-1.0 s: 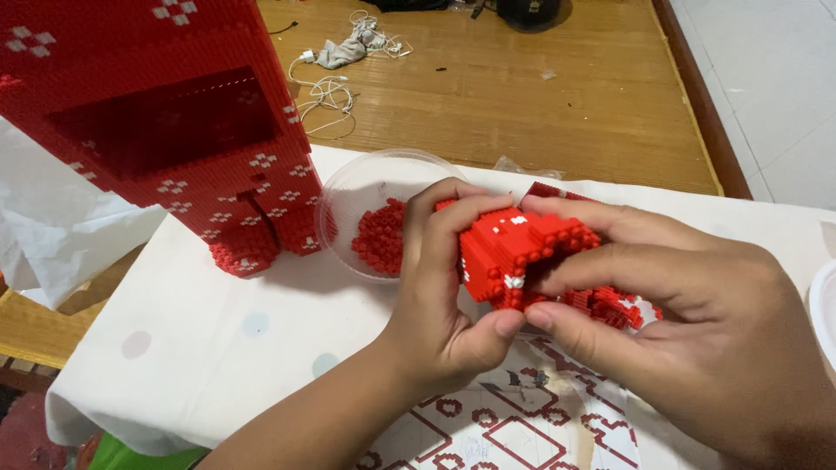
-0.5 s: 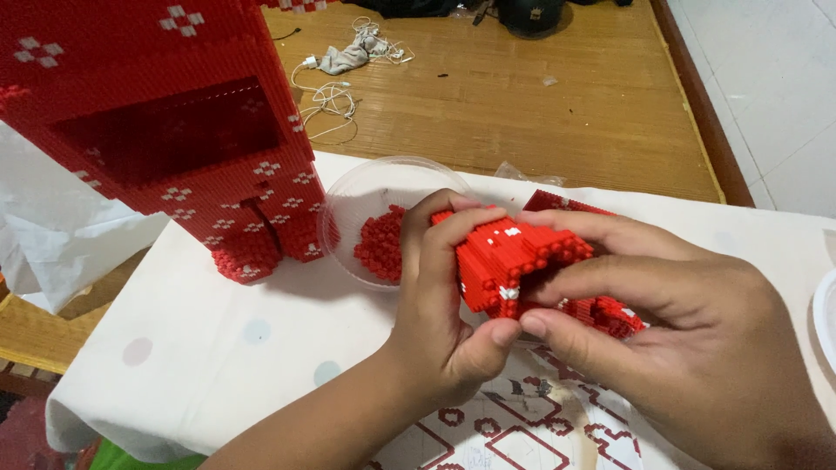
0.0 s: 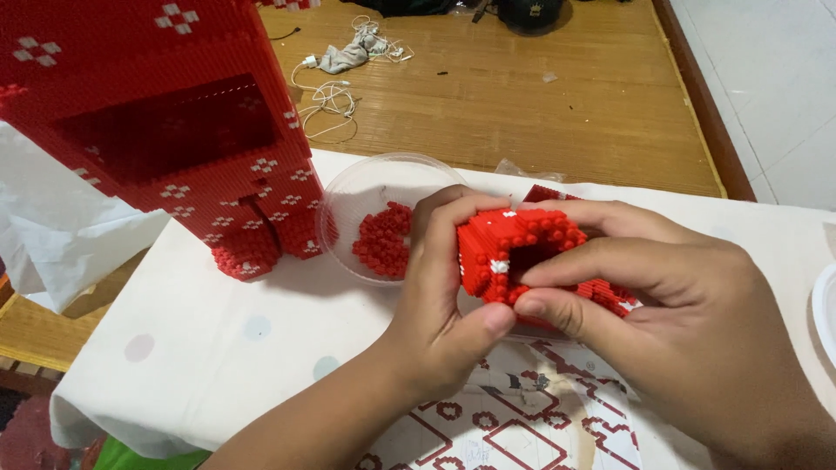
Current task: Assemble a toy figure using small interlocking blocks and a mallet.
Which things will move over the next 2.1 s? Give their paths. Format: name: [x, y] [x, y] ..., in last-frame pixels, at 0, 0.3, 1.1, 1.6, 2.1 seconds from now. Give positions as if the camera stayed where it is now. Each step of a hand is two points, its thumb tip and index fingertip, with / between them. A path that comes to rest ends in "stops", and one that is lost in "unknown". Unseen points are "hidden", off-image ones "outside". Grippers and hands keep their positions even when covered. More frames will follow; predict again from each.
small hollow red and white block assembly: [512, 253] [511, 248] [523, 237] [511, 252] [496, 250]
left hand: [500, 301]/[505, 203] [499, 285]/[505, 210] [476, 253]/[512, 214] [494, 292]/[496, 219] [472, 269]/[496, 215]
right hand: [525, 306]/[519, 281] [523, 297]/[510, 279] [543, 287]/[518, 237] [525, 304]/[505, 287] [569, 320]/[537, 253]

